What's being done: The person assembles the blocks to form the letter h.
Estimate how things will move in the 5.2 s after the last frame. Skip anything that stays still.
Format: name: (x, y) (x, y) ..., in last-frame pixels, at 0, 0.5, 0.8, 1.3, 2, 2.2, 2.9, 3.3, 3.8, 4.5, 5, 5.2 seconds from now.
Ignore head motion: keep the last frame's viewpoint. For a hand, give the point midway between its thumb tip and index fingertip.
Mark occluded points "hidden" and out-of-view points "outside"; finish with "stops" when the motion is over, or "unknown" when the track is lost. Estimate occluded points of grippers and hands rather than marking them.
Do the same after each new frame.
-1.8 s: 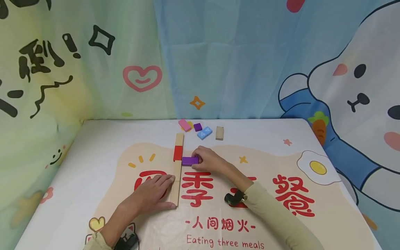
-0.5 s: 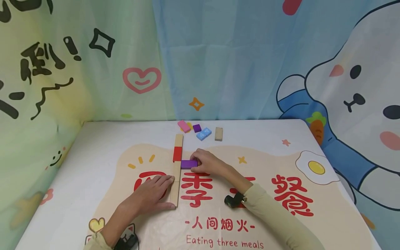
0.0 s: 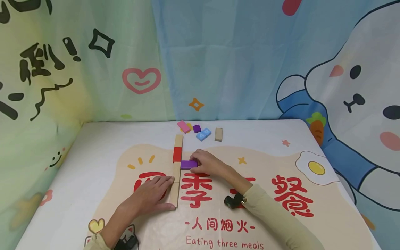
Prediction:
light blue square block: (206, 132) (206, 132) (206, 132) (206, 132) (206, 132) (206, 132) (206, 132) (206, 132) (207, 133) (210, 129) (208, 144) (207, 147)
right hand: (196, 165) (195, 163) (202, 145) (220, 134) (220, 134) (218, 132) (211, 133) (210, 133) (211, 133) (213, 130) (212, 144) (211, 148)

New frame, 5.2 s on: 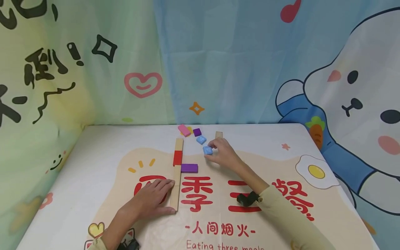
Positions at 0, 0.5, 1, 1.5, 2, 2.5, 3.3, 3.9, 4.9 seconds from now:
light blue square block: (208, 150) (205, 159) (204, 166) stops
right hand: (211, 151) (210, 160) (208, 166) (207, 168) (205, 168) (204, 168) (211, 153) (208, 140) (204, 137)

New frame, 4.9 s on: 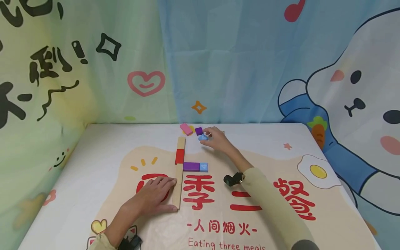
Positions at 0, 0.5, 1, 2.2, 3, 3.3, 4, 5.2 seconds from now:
light blue square block: (202, 138) (203, 137) (203, 138) (206, 147) (214, 164) (213, 166) stops
right hand: (206, 136) (207, 137) (207, 138) (210, 147) (217, 163) (217, 165) (215, 166) (214, 155)

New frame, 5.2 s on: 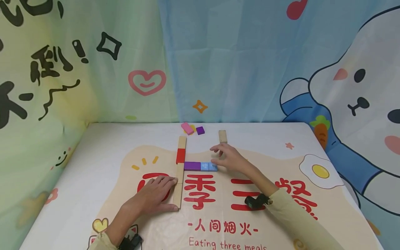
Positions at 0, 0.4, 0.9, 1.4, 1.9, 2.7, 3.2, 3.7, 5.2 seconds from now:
small purple square block: (201, 130) (201, 130) (201, 130) (201, 130) (200, 130) (203, 133) (213, 154) (222, 166) (221, 166)
right hand: (215, 155) (209, 143) (205, 130) (204, 131) (204, 131) (207, 134) (217, 154) (226, 167) (223, 167)

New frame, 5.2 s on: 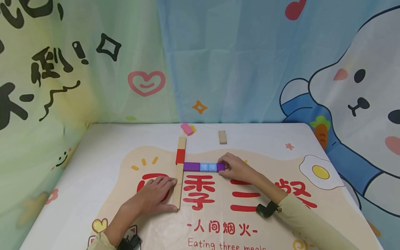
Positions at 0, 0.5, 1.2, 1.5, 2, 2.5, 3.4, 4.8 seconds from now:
pink rectangular block: (187, 129) (187, 129) (187, 129) (186, 129) (190, 129) (196, 142) (221, 180) (221, 180)
right hand: (222, 168) (220, 159) (197, 132) (192, 130) (195, 131) (200, 143) (223, 179) (224, 178)

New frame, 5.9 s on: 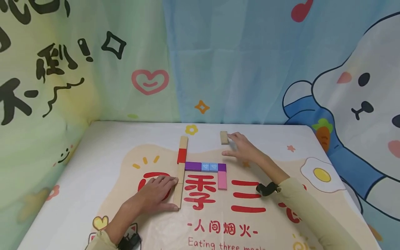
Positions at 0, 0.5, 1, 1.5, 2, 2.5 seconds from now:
short plain wooden block: (224, 138) (224, 137) (224, 137) (224, 137) (221, 148) (223, 194)
right hand: (229, 144) (227, 137) (229, 137) (229, 138) (226, 149) (227, 192)

